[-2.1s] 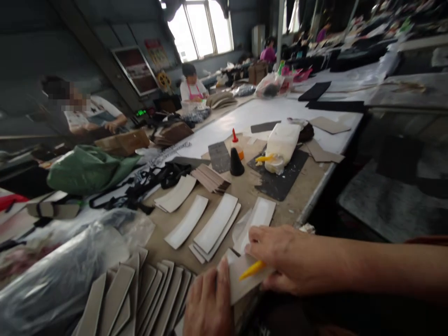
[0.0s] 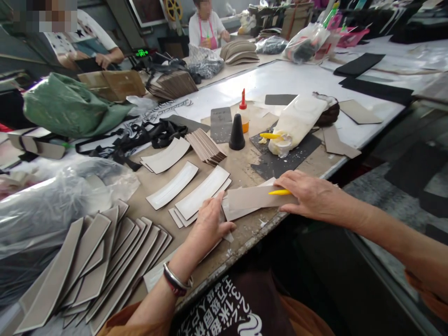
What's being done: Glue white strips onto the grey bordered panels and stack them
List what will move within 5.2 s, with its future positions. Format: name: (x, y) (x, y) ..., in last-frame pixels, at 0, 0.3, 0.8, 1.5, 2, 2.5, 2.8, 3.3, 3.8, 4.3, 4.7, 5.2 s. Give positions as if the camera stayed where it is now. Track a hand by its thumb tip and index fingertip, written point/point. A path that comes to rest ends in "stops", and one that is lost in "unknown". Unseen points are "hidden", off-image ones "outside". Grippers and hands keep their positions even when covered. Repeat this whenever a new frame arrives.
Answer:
yellow-handled glue brush: (283, 192) (271, 188) (263, 192) (262, 193) (261, 193) (264, 190) (269, 191) (270, 194) (269, 192) (273, 184) (289, 181) (292, 183)
grey rectangular panel: (255, 200) (251, 200) (247, 202) (246, 202) (246, 203) (246, 203) (247, 203) (246, 204) (246, 203) (252, 200) (254, 198) (255, 196)
white glued backing strip: (252, 198) (241, 199) (236, 197) (237, 197) (240, 198) (247, 198) (253, 199) (258, 196) (260, 191) (270, 186) (275, 187) (266, 193)
left hand: (230, 223)/(224, 194) (226, 223)/(222, 196) (225, 223)/(222, 198) (225, 223)/(220, 202) (225, 222)/(228, 208) (226, 222)/(229, 210) (225, 221)/(229, 209) (225, 220)/(230, 210) (224, 220)/(229, 209) (242, 228)/(232, 208) (246, 227)/(238, 209) unknown
right hand: (283, 204)/(275, 189) (275, 200)/(265, 187) (267, 204)/(258, 193) (268, 205)/(258, 194) (268, 206)/(258, 194) (270, 205)/(259, 190) (273, 203)/(259, 190) (274, 202)/(261, 192) (274, 200)/(261, 191) (276, 197)/(264, 179) (281, 189)/(286, 195) (274, 188)/(284, 198)

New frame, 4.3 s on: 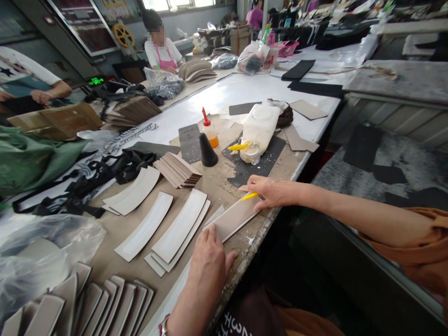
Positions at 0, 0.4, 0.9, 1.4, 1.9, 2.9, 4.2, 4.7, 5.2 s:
yellow-handled glue brush: (251, 196) (264, 190) (268, 192) (264, 183) (251, 170) (225, 228) (205, 277) (184, 290) (169, 286)
grey rectangular panel: (234, 217) (236, 215) (237, 214) (232, 213) (209, 242) (188, 262) (134, 271) (121, 293) (103, 325)
white glued backing strip: (234, 218) (236, 216) (236, 214) (232, 214) (209, 242) (188, 262) (134, 271) (121, 293) (103, 325)
right hand: (256, 208)/(242, 193) (259, 199)/(265, 204) (252, 200)/(264, 208) (247, 194)/(262, 202) (225, 203)/(245, 202) (193, 257)/(217, 244) (170, 310)/(202, 302) (146, 323)/(197, 310) (138, 316)/(182, 302)

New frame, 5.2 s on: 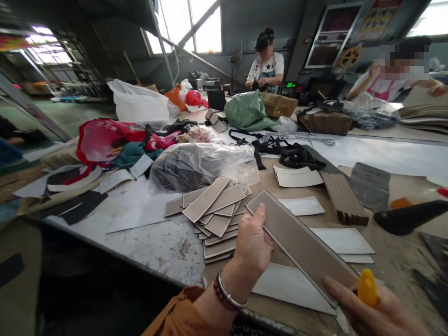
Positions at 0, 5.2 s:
grey rectangular panel: (302, 246) (205, 193)

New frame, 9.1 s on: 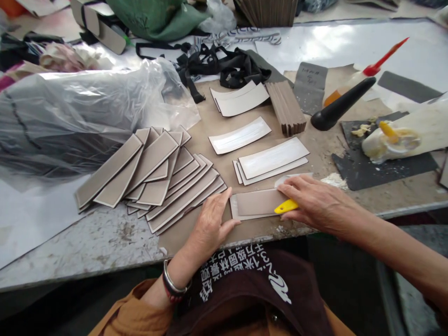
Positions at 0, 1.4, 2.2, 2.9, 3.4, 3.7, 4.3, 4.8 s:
yellow-handled glue brush: (288, 206) (280, 209) (292, 207) (311, 204) (310, 205) (310, 205) (305, 206) (318, 201)
left hand: (238, 220)/(233, 190) (238, 221)/(234, 195) (237, 221)/(241, 207) (236, 219)/(242, 206) (239, 220)/(241, 206) (238, 220)/(240, 206) (235, 218)/(248, 208) (230, 216)/(255, 210)
right hand: (285, 211)/(281, 193) (281, 213)/(273, 196) (288, 212)/(286, 195) (304, 208)/(299, 192) (306, 204)/(297, 193) (308, 204)/(296, 192) (305, 206)/(298, 195) (309, 203)/(306, 190)

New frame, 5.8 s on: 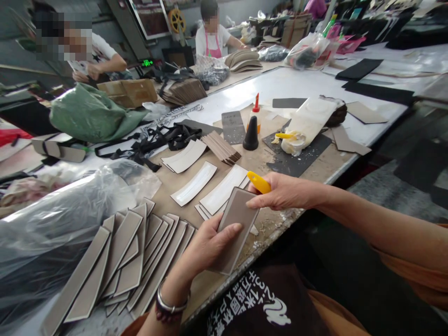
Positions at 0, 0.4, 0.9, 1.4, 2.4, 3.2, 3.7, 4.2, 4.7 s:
yellow-handled glue brush: (261, 184) (264, 189) (250, 189) (243, 185) (248, 221) (225, 227) (220, 238) (231, 232) (234, 218)
grey rectangular panel: (232, 230) (236, 231) (240, 226) (231, 219) (218, 219) (194, 230) (186, 239) (175, 237) (69, 265)
white glued backing strip: (232, 230) (236, 231) (240, 226) (231, 219) (218, 219) (194, 230) (186, 239) (175, 237) (69, 265)
left hand: (242, 226)/(242, 223) (239, 220)/(243, 220) (239, 209)/(242, 208) (228, 200)/(233, 201) (206, 196)/(214, 196) (166, 202)/(178, 198) (159, 211)/(173, 205) (141, 219)/(151, 211) outside/(25, 265)
right hand: (246, 207)/(258, 204) (241, 192)/(253, 201) (235, 192)/(241, 196) (227, 194)/(237, 201) (228, 237)/(237, 242) (208, 254)/(222, 252) (204, 268)/(220, 260) (211, 253)/(232, 254) (220, 230)/(231, 235)

